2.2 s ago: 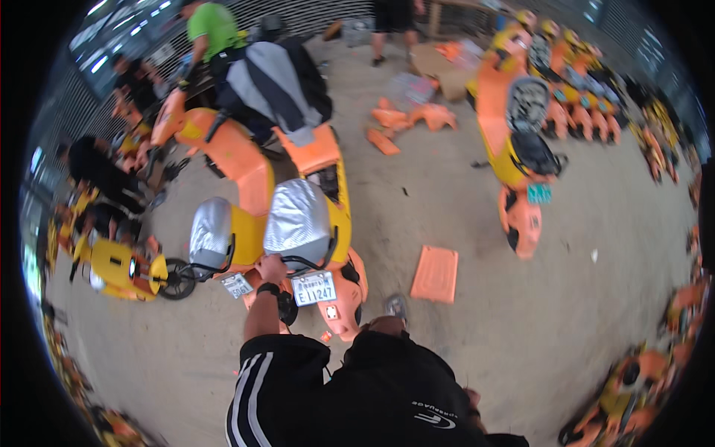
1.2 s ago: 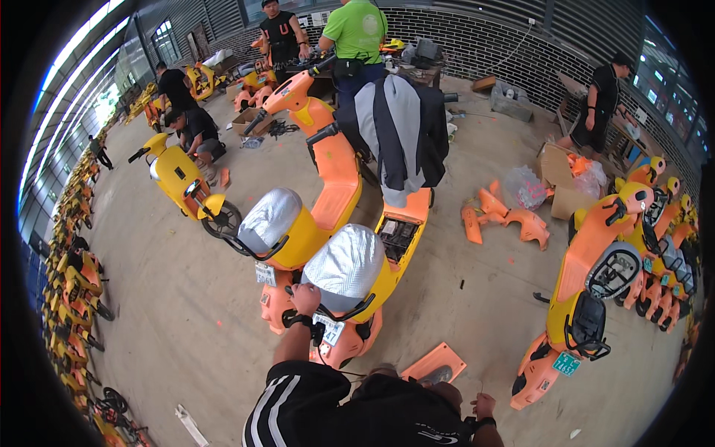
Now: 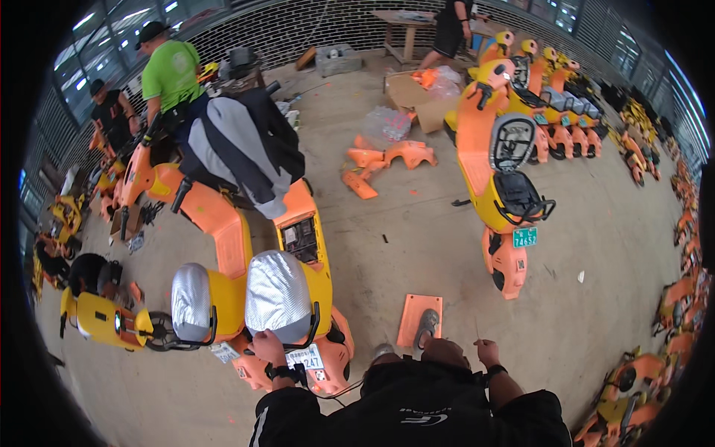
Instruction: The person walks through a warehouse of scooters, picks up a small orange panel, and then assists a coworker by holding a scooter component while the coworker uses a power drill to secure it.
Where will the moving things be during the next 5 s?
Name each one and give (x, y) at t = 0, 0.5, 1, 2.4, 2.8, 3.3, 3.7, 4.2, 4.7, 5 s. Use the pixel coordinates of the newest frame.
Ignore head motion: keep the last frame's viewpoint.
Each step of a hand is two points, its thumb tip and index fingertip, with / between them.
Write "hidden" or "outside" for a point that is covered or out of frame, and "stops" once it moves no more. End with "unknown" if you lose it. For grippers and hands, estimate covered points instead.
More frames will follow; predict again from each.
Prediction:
thin metal wire tool with socket end: (478, 334) (484, 372) (512, 296) (522, 321) (514, 337) (499, 338) (481, 338) (467, 355) (470, 367) (488, 360)
left hand: (267, 334)/(268, 337) (263, 336)/(263, 339) (263, 331)/(257, 336) (532, 310)/(533, 305) (511, 312)/(528, 329) (491, 316)/(507, 338) (466, 329)/(486, 346) (464, 349)/(457, 338) (451, 358)/(449, 352) (470, 355)/(459, 346)
right hand: (482, 341)/(480, 343) (491, 370)/(490, 369) (519, 291)/(516, 281) (521, 317)/(525, 326) (515, 324)/(517, 335) (502, 328)/(500, 331) (492, 340)/(493, 339) (471, 361)/(474, 358) (482, 367)/(487, 365) (501, 361)/(508, 356)

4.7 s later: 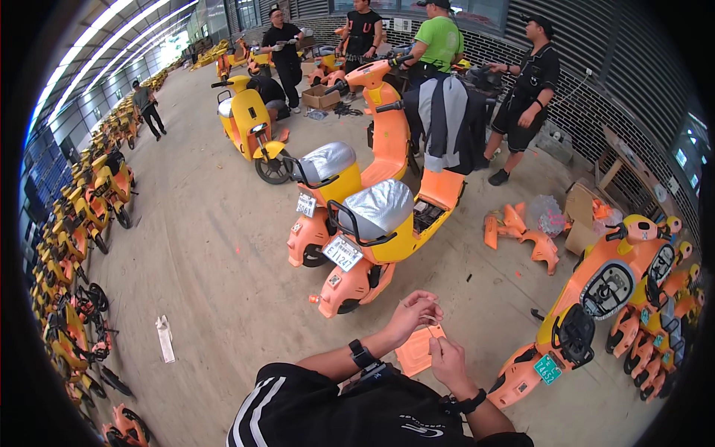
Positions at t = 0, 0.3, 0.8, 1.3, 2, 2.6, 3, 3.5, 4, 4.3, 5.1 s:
thin metal wire tool with socket end: (431, 330) (443, 350) (444, 364) (451, 354) (447, 356) (443, 353) (443, 351) (430, 354) (439, 361) (410, 357) (369, 312)
left hand: (433, 301)/(436, 299) (441, 329)/(444, 311) (441, 351)/(451, 336) (450, 343)/(462, 333) (452, 337)/(459, 333) (444, 335)/(454, 331) (444, 340)/(453, 339) (423, 319)/(428, 324) (370, 346)/(373, 349) (405, 346)/(408, 352) (364, 296)/(367, 305)
right hand: (436, 342)/(439, 351) (448, 363)/(454, 371) (453, 379)/(451, 372) (458, 369)/(455, 360) (457, 371)/(454, 361) (455, 371)/(449, 363) (450, 367)/(443, 358) (448, 374)/(435, 372) (446, 362)/(437, 364) (418, 365)/(417, 366) (380, 328)/(375, 331)

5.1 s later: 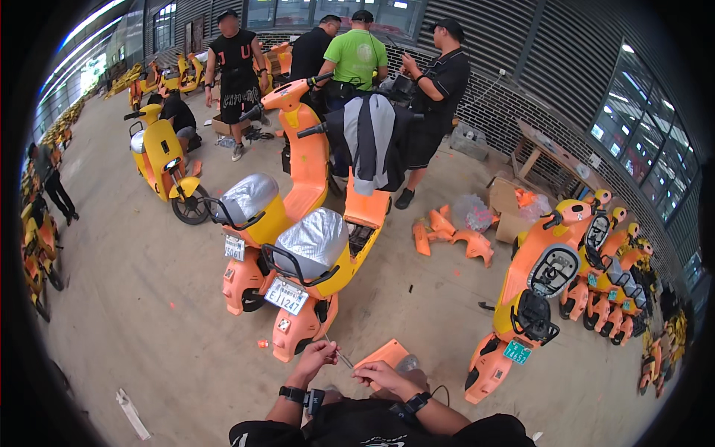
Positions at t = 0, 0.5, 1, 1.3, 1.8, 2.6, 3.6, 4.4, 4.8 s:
thin metal wire tool with socket end: (344, 359) (319, 351) (341, 359) (344, 354) (477, 360) (535, 338) (554, 347) hidden hidden
left hand: (334, 345)/(339, 352) (312, 344)/(318, 349) (334, 351)/(337, 357) (332, 342)/(333, 348) (259, 338)/(261, 340) (312, 346)/(313, 348) (347, 333)/(348, 338) stops
right hand: (360, 371)/(355, 375) (345, 359)/(346, 365) (367, 369)/(364, 374) (361, 365)/(362, 365) (474, 360)/(471, 360) (533, 340)/(528, 340) (557, 351)/(553, 350) (533, 354)/(529, 354) (534, 346)/(531, 345)

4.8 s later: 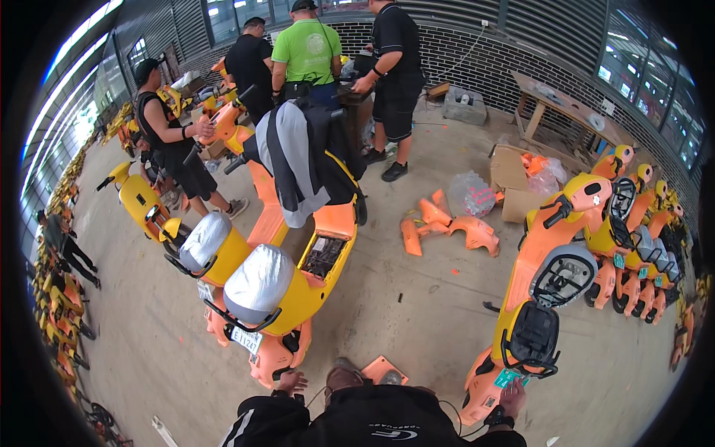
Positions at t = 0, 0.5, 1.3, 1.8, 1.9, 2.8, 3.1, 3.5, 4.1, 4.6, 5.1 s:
thin metal wire tool with socket end: hidden (524, 363) (535, 344) hidden hidden hidden hidden hidden hidden (539, 371) hidden
left hand: (303, 373)/(305, 375) (310, 370)/(312, 372) (309, 374)/(310, 376) (309, 378)/(310, 380) (310, 378)/(311, 381) (296, 378)/(298, 379) (290, 381)/(291, 384) (289, 377)/(291, 381) stops
right hand: (523, 383)/(523, 379) (525, 367)/(527, 363) (536, 350)/(526, 347) (541, 373)/(534, 372) (540, 375)/(533, 373) (520, 390)/(513, 390) (504, 395)/(498, 397) (485, 402)/(480, 404) (498, 397)/(497, 395) (536, 372)/(534, 369) (546, 365)/(537, 368)

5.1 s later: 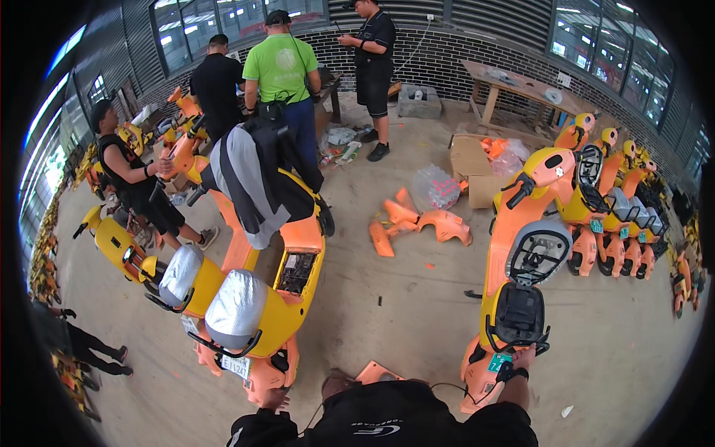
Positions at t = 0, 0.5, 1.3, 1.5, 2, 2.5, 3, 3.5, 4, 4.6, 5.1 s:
left hand: (287, 393)/(289, 397) (288, 395)/(291, 398) (290, 397)/(293, 399) (290, 399)/(292, 401) (259, 400)/(256, 383) (334, 445)/(346, 422) (289, 409)/(288, 397) (315, 373)/(312, 369) (289, 404)/(289, 407) (298, 394)/(299, 397) (299, 395)/(301, 398)
right hand: (537, 343)/(529, 348) (536, 340)/(528, 346) (533, 335)/(524, 345) (532, 334)/(522, 344) (530, 333)/(524, 342) (531, 337)/(527, 342) (533, 335)/(526, 342) (530, 337)/(525, 344) (526, 337)/(522, 347) (522, 339)/(516, 347) (472, 361)/(468, 361)

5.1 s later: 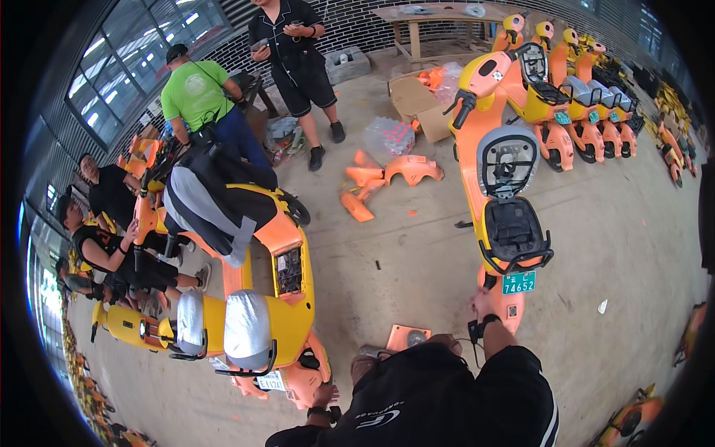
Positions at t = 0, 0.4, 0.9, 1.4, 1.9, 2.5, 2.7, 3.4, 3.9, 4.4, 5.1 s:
thin metal wire tool with socket end: hidden hidden hidden hidden (179, 395) outside hidden hidden hidden hidden hidden
right hand: (481, 292)/(477, 293) (484, 284)/(482, 287) (472, 309)/(472, 313) (331, 319)/(313, 319) (253, 383)/(245, 370) (260, 416)/(257, 402) (269, 428)/(267, 422) (408, 340)/(410, 340) (484, 435)/(485, 435) (482, 413)/(480, 413) outside

